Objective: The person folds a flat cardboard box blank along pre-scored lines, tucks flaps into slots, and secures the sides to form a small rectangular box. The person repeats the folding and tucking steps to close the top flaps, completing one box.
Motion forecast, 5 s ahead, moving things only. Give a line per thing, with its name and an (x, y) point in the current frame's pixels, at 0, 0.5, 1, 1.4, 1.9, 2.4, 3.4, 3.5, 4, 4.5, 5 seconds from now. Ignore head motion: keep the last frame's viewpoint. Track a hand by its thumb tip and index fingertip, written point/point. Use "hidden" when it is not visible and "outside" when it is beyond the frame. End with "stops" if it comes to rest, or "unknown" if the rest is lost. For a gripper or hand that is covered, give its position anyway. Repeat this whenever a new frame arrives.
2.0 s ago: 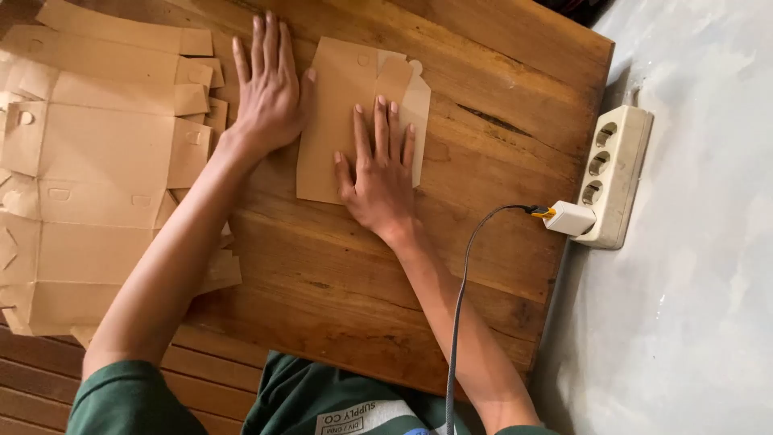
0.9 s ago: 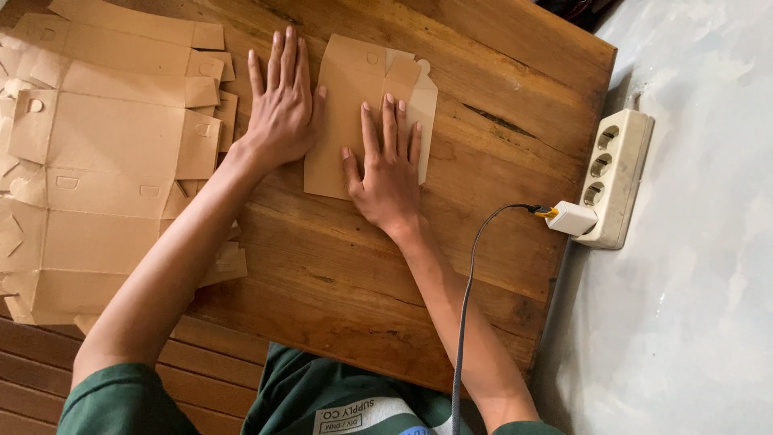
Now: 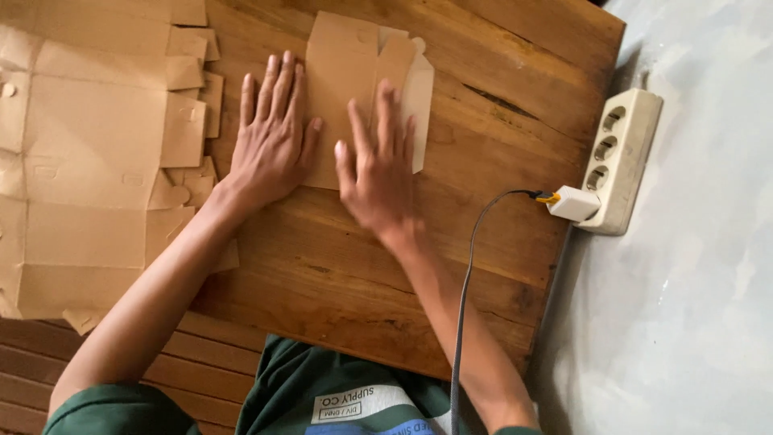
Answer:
small brown cardboard box blank: (362, 104) (362, 103) (360, 117) (360, 116) (358, 111) (358, 111) (350, 115) (351, 116) (353, 118) (365, 124) (317, 106)
left hand: (317, 118)/(299, 61) (321, 99)/(309, 42) (333, 55)/(321, 17) (335, 61)/(325, 16) (320, 104)/(318, 12) (310, 145)/(320, 14) (321, 85)/(326, 17) (321, 85)/(326, 19) (337, 108)/(331, 25) (359, 153)/(357, 67) (229, 74)/outside
right hand: (335, 146)/(351, 99) (461, 392)/(443, 391) (581, 407)/(561, 388) (409, 147)/(397, 122) (358, 110)/(369, 45) (340, 152)/(371, 48) (354, 155)/(385, 69) (359, 136)/(393, 59) (413, 104)/(417, 52) (416, 116)/(420, 59) (406, 134)/(419, 89)

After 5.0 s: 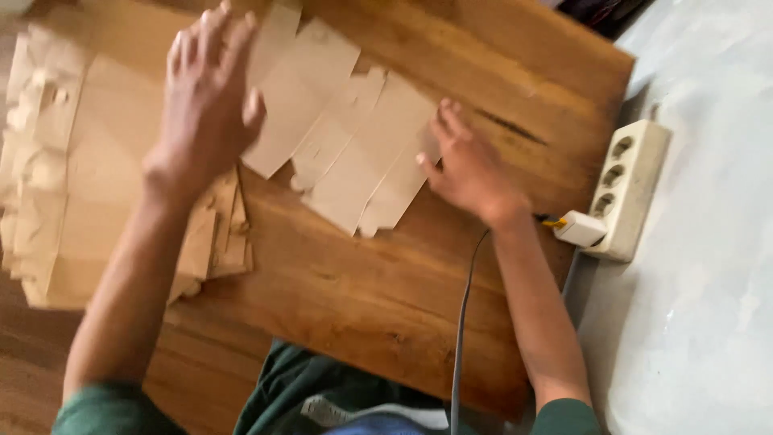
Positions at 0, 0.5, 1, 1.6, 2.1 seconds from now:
small brown cardboard box blank: (336, 127) (332, 125) (345, 137) (360, 126) (363, 111)
left hand: (259, 96)/(260, 21) (367, 204)/(360, 126) (387, 187)/(376, 135) (400, 166)/(385, 107) (408, 205)/(418, 165)
right hand: (418, 156)/(432, 115) (425, 158)/(438, 103) (441, 149)/(448, 110) (452, 121)/(481, 72) (476, 146)/(439, 126)

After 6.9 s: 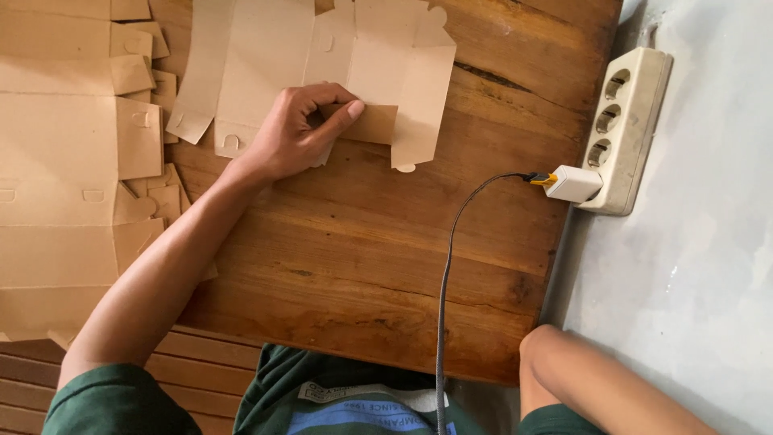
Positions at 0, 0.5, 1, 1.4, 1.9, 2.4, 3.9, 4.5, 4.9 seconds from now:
small brown cardboard box blank: (329, 70) (324, 76) (318, 75) (309, 62) (306, 67) (309, 68) (316, 70) (313, 72) (307, 70)
left hand: (356, 107)/(362, 123) (358, 108)/(357, 121) (354, 104)/(355, 120) (345, 91)/(352, 106) (357, 119)/(373, 118) (369, 133)/(373, 136) (364, 132)/(366, 138) (364, 134)/(363, 135) (255, 109)/(254, 123)

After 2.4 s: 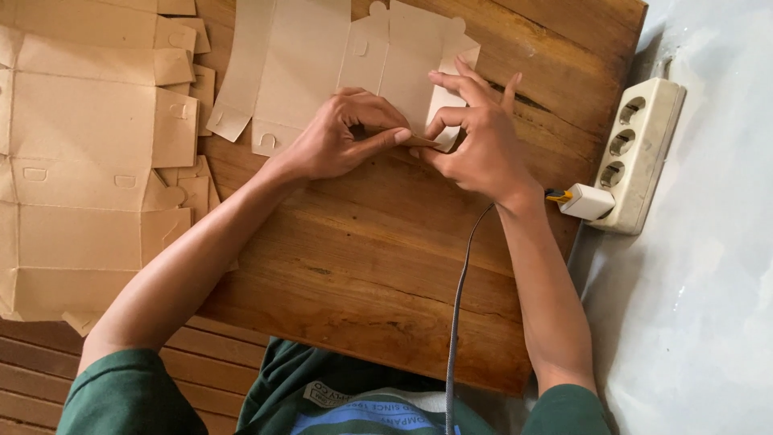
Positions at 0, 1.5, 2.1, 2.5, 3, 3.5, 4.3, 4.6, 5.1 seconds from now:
small brown cardboard box blank: (356, 73) (362, 75) (362, 77) (356, 74) (357, 84) (364, 91) (371, 107) (372, 106) (370, 100)
left hand: (410, 138)/(411, 142) (404, 137)/(406, 143) (405, 138)/(403, 140) (308, 108)/(304, 120) (322, 147)/(311, 123) (343, 162)/(358, 154) (363, 162)/(368, 157) (355, 170)/(359, 131) (354, 164)/(359, 159)
right hand: (416, 152)/(432, 150) (409, 152)/(422, 153) (409, 154)/(417, 152) (417, 141)/(431, 143) (423, 150)/(429, 151) (429, 160)/(428, 156) (417, 156)/(420, 157) (415, 158)/(418, 163) (411, 157)/(415, 163)

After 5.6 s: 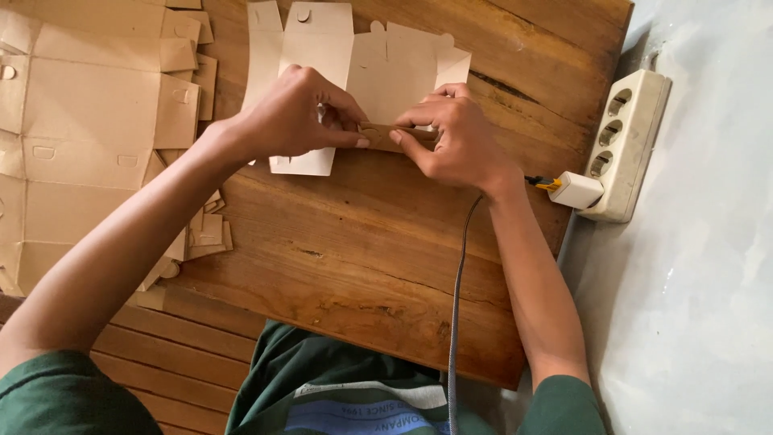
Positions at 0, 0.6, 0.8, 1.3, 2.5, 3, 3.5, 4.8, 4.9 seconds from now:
small brown cardboard box blank: (368, 82) (373, 82) (375, 82) (378, 85) (380, 81) (376, 81) (364, 85) (524, 13) (525, 11)
left hand: (363, 145)/(362, 130) (371, 149)/(362, 130) (371, 150)/(363, 129) (371, 146)/(366, 134) (370, 144)/(371, 144) (370, 156)/(370, 147) (347, 158)/(338, 159) (485, 24)/(442, 16) (473, 30)/(449, 19)
right hand: (391, 138)/(394, 141) (389, 130)/(400, 137) (391, 128)/(405, 138) (387, 141)/(392, 140) (385, 145)/(390, 142) (396, 132)/(396, 136) (480, 65)/(499, 29) (570, 66)/(605, 28) (564, 63)/(603, 24)

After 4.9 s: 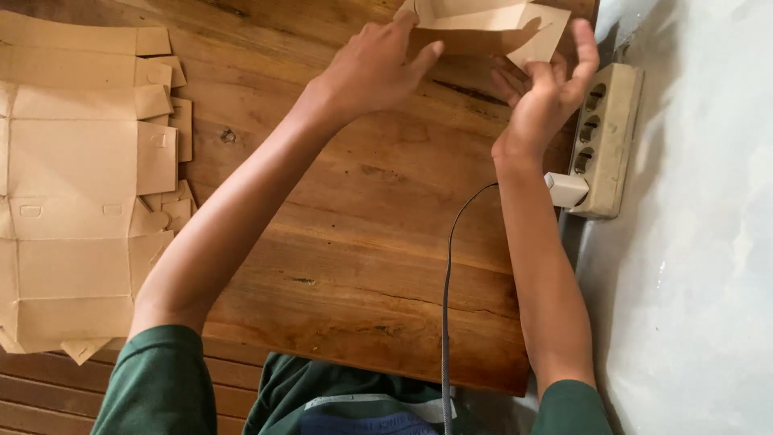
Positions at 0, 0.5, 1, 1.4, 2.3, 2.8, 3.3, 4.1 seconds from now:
small brown cardboard box blank: (483, 24) (434, 32) (460, 43) (444, 43) (456, 25) (455, 30) stops
left hand: (435, 48)/(411, 38) (381, 9)/(392, 19) (378, 28)/(405, 36) (388, 82)/(379, 83) (404, 55)/(396, 64) (403, 64)/(391, 67) (408, 66)/(384, 68) (400, 80)/(380, 73)
right hand: (528, 71)/(560, 29) (438, 100)/(446, 52) (413, 103)/(417, 104) (429, 90)/(420, 88) (421, 48)/(423, 58) (422, 49)/(422, 62) (419, 50)/(420, 65) (415, 65)/(413, 73)

